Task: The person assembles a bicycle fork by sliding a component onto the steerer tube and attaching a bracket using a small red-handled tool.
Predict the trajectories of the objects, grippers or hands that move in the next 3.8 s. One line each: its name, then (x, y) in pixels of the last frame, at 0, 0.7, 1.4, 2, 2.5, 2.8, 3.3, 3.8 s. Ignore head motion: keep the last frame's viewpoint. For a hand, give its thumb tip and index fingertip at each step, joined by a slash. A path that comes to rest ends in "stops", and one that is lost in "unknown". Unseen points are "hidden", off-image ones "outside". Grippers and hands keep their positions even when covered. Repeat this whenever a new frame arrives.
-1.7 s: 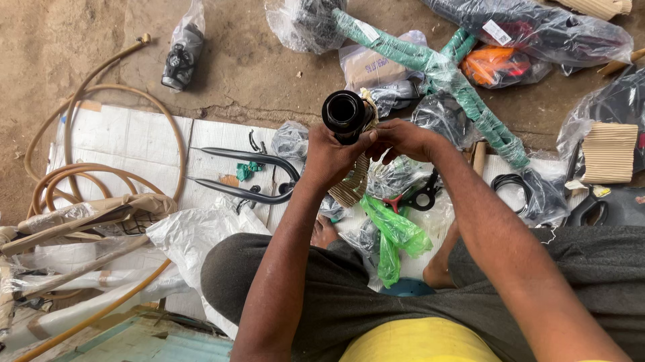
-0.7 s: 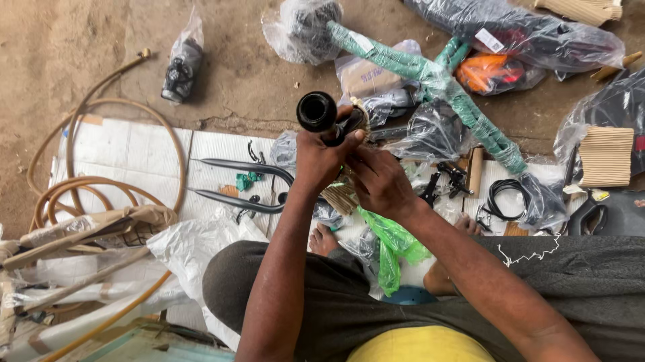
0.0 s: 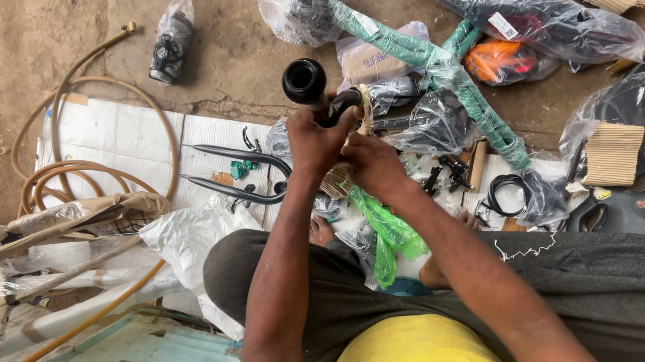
black bicycle fork: (331, 109) (344, 119) (379, 149) (371, 137) (332, 120) (340, 142) (349, 122) (310, 74)
long torn corrugated cardboard wrap: (359, 126) (253, 214) stops
taped corrugated cardboard sleeve: (337, 181) (356, 183) (364, 196) (366, 190) (354, 169) (354, 186) (361, 184) (377, 176)
left hand: (355, 115)/(343, 100) (373, 121)/(360, 108) (386, 154)/(383, 115) (381, 139)/(371, 104) (353, 134)/(334, 100) (357, 159)/(352, 117) (365, 137)/(354, 115) (322, 88)/(309, 69)
right hand: (351, 164)/(349, 159) (382, 128)/(371, 147) (379, 162)/(385, 155) (368, 144)/(373, 138) (357, 133)/(370, 135) (369, 142)/(362, 156) (374, 143)/(377, 146) outside

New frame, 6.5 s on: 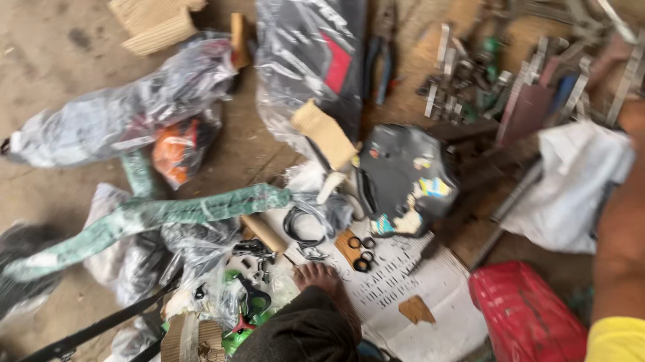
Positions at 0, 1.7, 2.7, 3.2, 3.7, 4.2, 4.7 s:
right hand: (609, 105)/(613, 104) (442, 107)/(427, 113) outside outside outside outside outside

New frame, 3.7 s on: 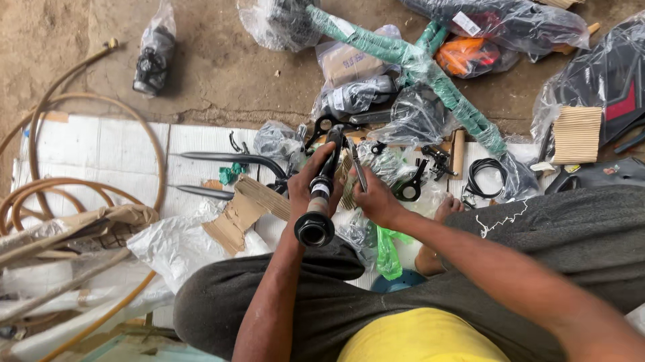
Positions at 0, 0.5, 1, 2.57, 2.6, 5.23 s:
black bicycle fork: (324, 179) (323, 184) (325, 180) (337, 167) (329, 167) (318, 138)
taped corrugated cardboard sleeve: (347, 181) (346, 169) (353, 172) hidden hidden (277, 282)
silver metal cutting pliers: (357, 166) (365, 164) (371, 167) (374, 224) stops
left hand: (340, 179)/(331, 145) (335, 179)/(332, 146) (341, 176)/(339, 144) (355, 166)/(348, 131) (352, 162)/(342, 128) (336, 145)/(323, 128)
right hand: (360, 186)/(357, 172) (368, 193)/(360, 184) (369, 201)/(363, 183) (382, 169)/(381, 178) (383, 174)/(382, 184) unknown

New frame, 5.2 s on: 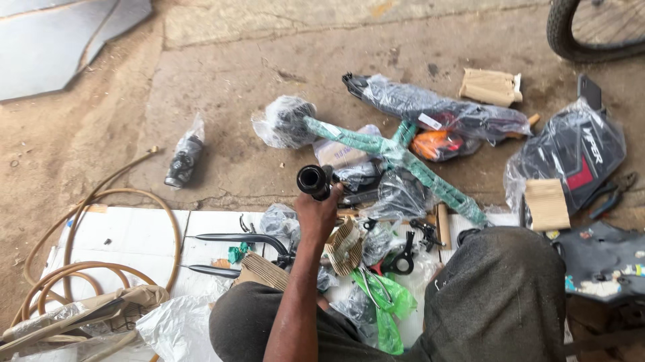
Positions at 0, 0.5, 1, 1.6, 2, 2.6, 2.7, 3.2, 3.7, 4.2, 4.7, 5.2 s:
black bicycle fork: (324, 183) (324, 185) (282, 183) (299, 199) (309, 202) (274, 227) (268, 231) (252, 239) (249, 236) (274, 219) (294, 213) (303, 214)
left hand: (339, 187)/(329, 176) (339, 185)/(329, 181) (308, 178)/(283, 154) (321, 192)/(303, 165) (330, 199)/(314, 170) (296, 241)/(283, 186) (284, 250)/(275, 192) (252, 258)/(247, 199) (244, 251)/(241, 194) (287, 226)/(279, 180) (314, 219)/(309, 180) (322, 221)/(315, 181)

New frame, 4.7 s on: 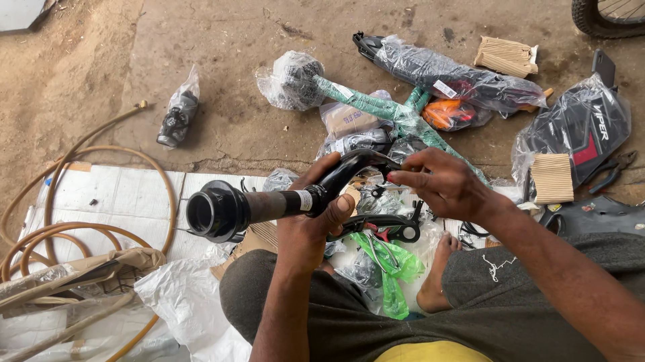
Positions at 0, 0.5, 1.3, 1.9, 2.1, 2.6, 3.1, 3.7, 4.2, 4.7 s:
black bicycle fork: (322, 193) (334, 194) (328, 198) (330, 193) (329, 194) (328, 193) (322, 154) stops
left hand: (351, 199)/(336, 159) (361, 202)/(343, 160) (355, 207)/(335, 161) (359, 201)/(339, 159) (359, 201)/(338, 156) (360, 192)/(333, 155) (347, 151)/(325, 131) (339, 147)/(320, 136) (341, 145)/(320, 135) (340, 146)/(315, 134)
right hand: (409, 186)/(390, 178) (417, 180)/(402, 176) (421, 183)/(410, 175) (417, 184)/(406, 175) (410, 190)/(400, 171) (416, 209)/(410, 177) outside outside outside outside

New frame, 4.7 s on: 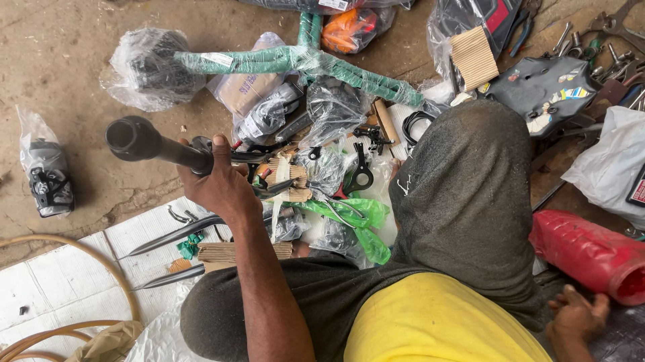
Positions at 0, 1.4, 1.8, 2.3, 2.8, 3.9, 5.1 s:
black bicycle fork: (207, 159) (277, 189) (293, 180) (317, 178) (306, 209) (268, 206) (270, 206)
left hand: (220, 138)/(190, 137) (293, 162)/(277, 177) (311, 164)/(299, 169) (341, 169)/(330, 166) (322, 187)/(321, 172) (296, 189)/(299, 188) (296, 189)/(298, 189)
right hand: (568, 284)/(595, 286) (382, 197)/(345, 164) (393, 170)/(360, 157) (430, 203)/(415, 176) (381, 238)/(357, 189) (340, 168)/(337, 165) (347, 177)/(340, 169)

